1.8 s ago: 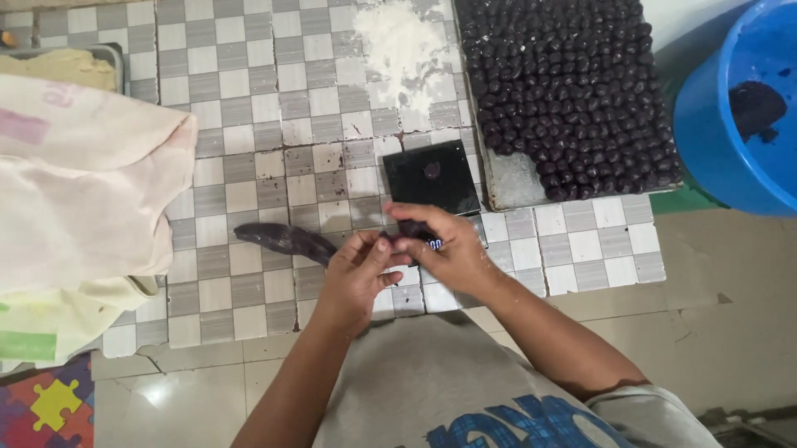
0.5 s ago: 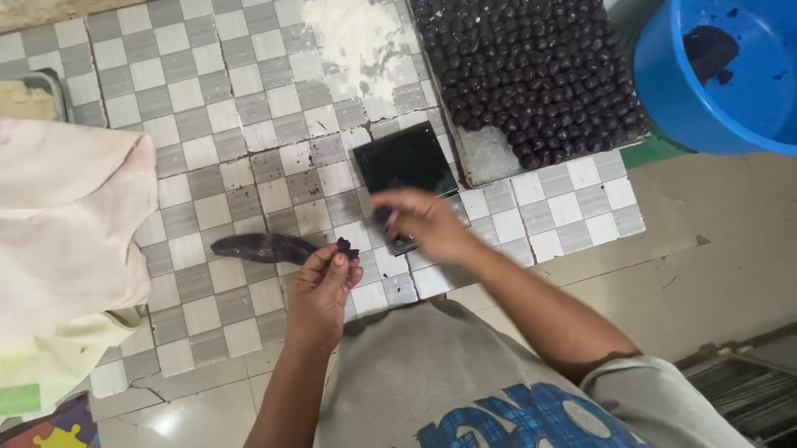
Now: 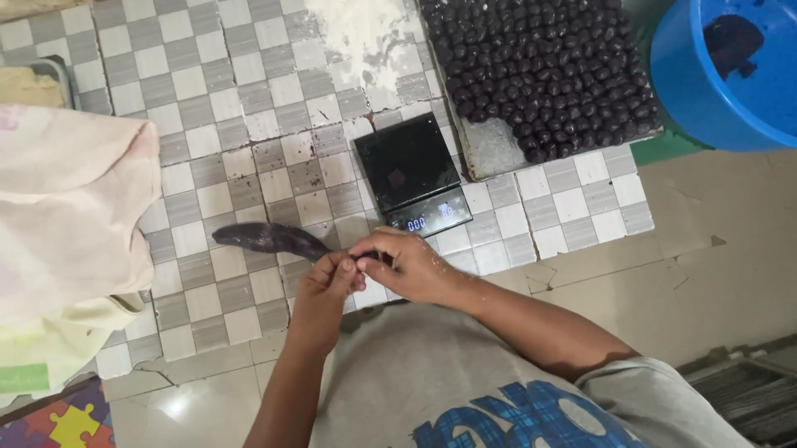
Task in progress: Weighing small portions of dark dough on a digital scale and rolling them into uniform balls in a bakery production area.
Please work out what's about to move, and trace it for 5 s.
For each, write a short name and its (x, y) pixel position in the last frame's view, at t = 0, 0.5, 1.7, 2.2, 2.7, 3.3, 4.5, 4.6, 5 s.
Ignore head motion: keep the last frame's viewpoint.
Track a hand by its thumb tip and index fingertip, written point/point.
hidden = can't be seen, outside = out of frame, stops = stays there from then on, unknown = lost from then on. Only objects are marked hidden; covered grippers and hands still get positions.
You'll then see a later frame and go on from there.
small dark dough portion: (371, 256) (371, 253) (416, 145) hidden hidden hidden hidden hidden hidden
left hand: (349, 258)/(359, 260) (341, 261)/(352, 260) (349, 245)/(349, 263) (325, 261)/(327, 249) (385, 223)/(379, 220) (406, 212)/(399, 208) (328, 259)/(327, 246) (323, 259)/(321, 247) (315, 274)/(322, 277)
right hand: (357, 263)/(349, 250) (356, 260)/(350, 253) (350, 265)/(339, 237) (392, 191)/(380, 169) (425, 173)/(417, 155) (418, 187)/(416, 173) (385, 195)/(383, 166) (379, 194)/(376, 177) (309, 307)/(300, 272)

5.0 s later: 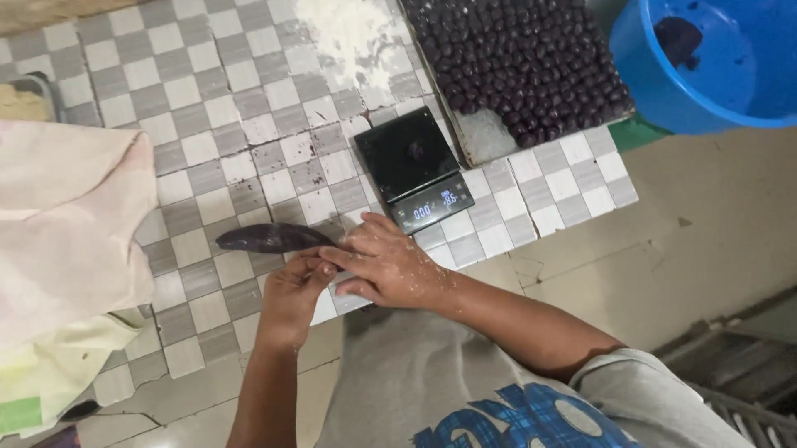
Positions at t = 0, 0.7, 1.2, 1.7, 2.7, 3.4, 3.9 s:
left hand: (336, 261)/(340, 266) (309, 241)/(318, 240) (337, 252)/(350, 251) (407, 232)/(413, 256) (376, 194)/(425, 154) (336, 173)/(380, 150) (385, 224)/(399, 157)
right hand: (335, 292)/(323, 258) (401, 129)/(390, 134) (410, 165)/(403, 131) (415, 250)/(399, 224) (357, 227)/(380, 168) (410, 235)/(375, 205) (363, 230)/(332, 187)

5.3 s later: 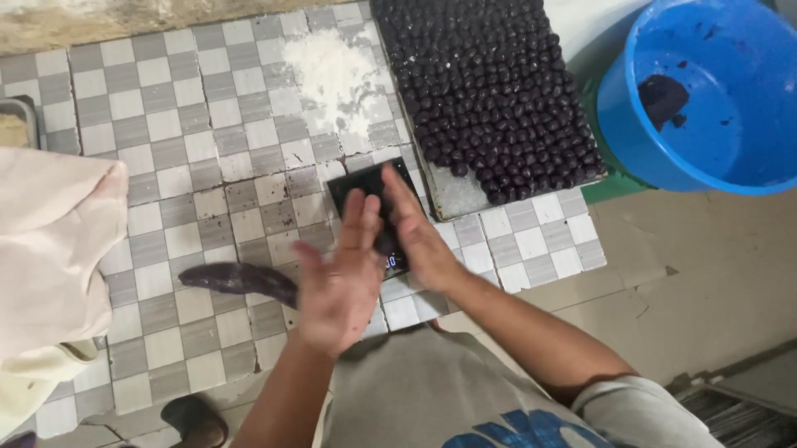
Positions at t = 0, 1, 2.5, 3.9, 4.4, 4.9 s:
long dark dough log: (243, 279) (225, 271) (241, 271) stops
left hand: (299, 256)/(357, 189) (292, 295)/(286, 282) (311, 286)/(307, 284) (298, 288)/(319, 292) (311, 300)/(313, 300) (270, 284)/(269, 280)
right hand: (404, 222)/(375, 172) (294, 291)/(287, 279) (390, 205)/(380, 181) (299, 294)/(292, 280) (319, 305)/(312, 292) (371, 200)/(371, 167)

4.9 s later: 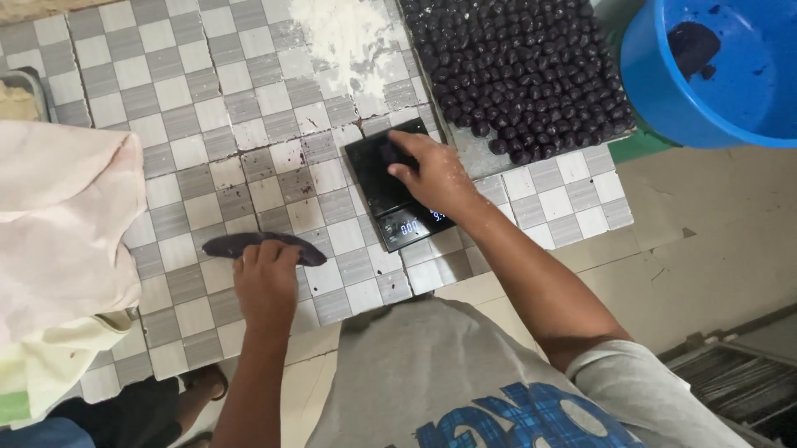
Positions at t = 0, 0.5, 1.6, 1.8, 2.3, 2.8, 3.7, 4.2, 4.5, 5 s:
small dark dough ball: (425, 151) (425, 151) (425, 151) (425, 151) (374, 213) (361, 230) (404, 197) (420, 185) (424, 193) (432, 211)
small dark dough portion: hidden hidden hidden hidden hidden hidden (349, 283) (370, 181) (376, 181) (385, 181)
left hand: (295, 258)/(294, 254) (286, 230)/(325, 194) (325, 224)/(318, 200) (318, 237)/(315, 233) (341, 240)/(344, 233) (336, 246)/(336, 246) (352, 287)/(340, 277) (372, 196)/(358, 188) (352, 179)/(378, 165) (316, 278)/(357, 195)
right hand: (394, 168)/(393, 133) (364, 252)/(339, 231) (436, 186)/(433, 163) (444, 164)/(448, 124) (370, 223)/(367, 201) (360, 236)/(355, 219) (367, 238)/(356, 205) (412, 191)/(408, 176) (402, 240)/(388, 207) (357, 346)/(315, 278)

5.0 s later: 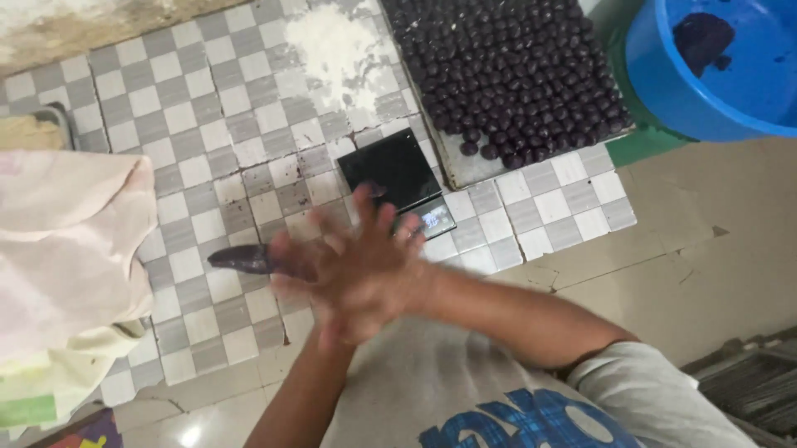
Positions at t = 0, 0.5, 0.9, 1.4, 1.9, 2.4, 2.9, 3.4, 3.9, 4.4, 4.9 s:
long dark dough log: (259, 259) (259, 259) (259, 259) (259, 259) (259, 259) (259, 259) (259, 259) (259, 259) (245, 263) (225, 280) (249, 266)
small dark dough ball: (388, 221) (380, 244) (489, 139) (482, 144) (488, 148) (495, 152) hidden hidden hidden hidden hidden
small dark dough portion: (374, 190) (374, 190) (374, 190) (374, 190) (374, 190) (374, 190) (374, 190) (369, 195) (352, 227) (334, 274) (386, 169)
left hand: (286, 288)/(325, 207) (261, 266)/(312, 198) (283, 257)/(288, 228) (320, 283)/(304, 258) (309, 291)/(289, 266) (303, 288)/(271, 262) (308, 288)/(276, 260) (307, 294)/(293, 268) (318, 275)/(313, 273) (326, 292)/(315, 287) (297, 290)/(303, 263)
right hand: (331, 353)/(283, 288) (380, 212)/(357, 221) (481, 146)/(477, 132) (473, 153)/(493, 138) (474, 137)/(490, 131) (493, 165)/(502, 143) (497, 173)/(490, 153) (379, 212)/(366, 171) (352, 239)/(345, 218) (321, 282)/(318, 267) (416, 169)/(414, 165)

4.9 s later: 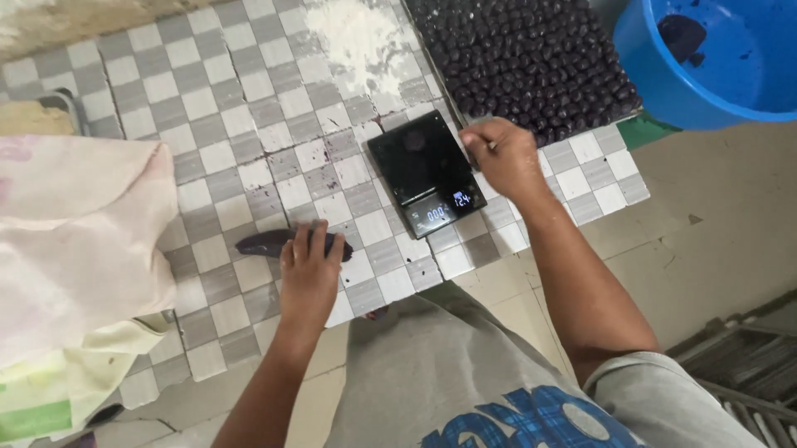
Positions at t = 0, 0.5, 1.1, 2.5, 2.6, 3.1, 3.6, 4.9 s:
long dark dough log: (289, 244) (301, 241) (308, 231) (312, 243) (311, 244) (303, 237) stops
small dark dough portion: (415, 139) (415, 139) (415, 139) (415, 139) (415, 139) (433, 149) (465, 137) hidden
small dark dough lump: hidden hidden hidden hidden hidden (363, 266) (353, 236) (418, 165)
left hand: (334, 269)/(340, 241) (351, 263)/(350, 265) (378, 234)/(356, 239) (404, 252)/(394, 244) (395, 254)/(384, 250) (363, 274)/(355, 266) (348, 240)/(347, 227) (416, 171)/(404, 156)
right hand: (459, 139)/(456, 134) (491, 123)/(485, 110) (410, 155)/(407, 151) (455, 151)/(448, 123) (476, 136)/(472, 109) (442, 140)/(434, 115) (474, 134)/(464, 122) (586, 131)/(571, 136)

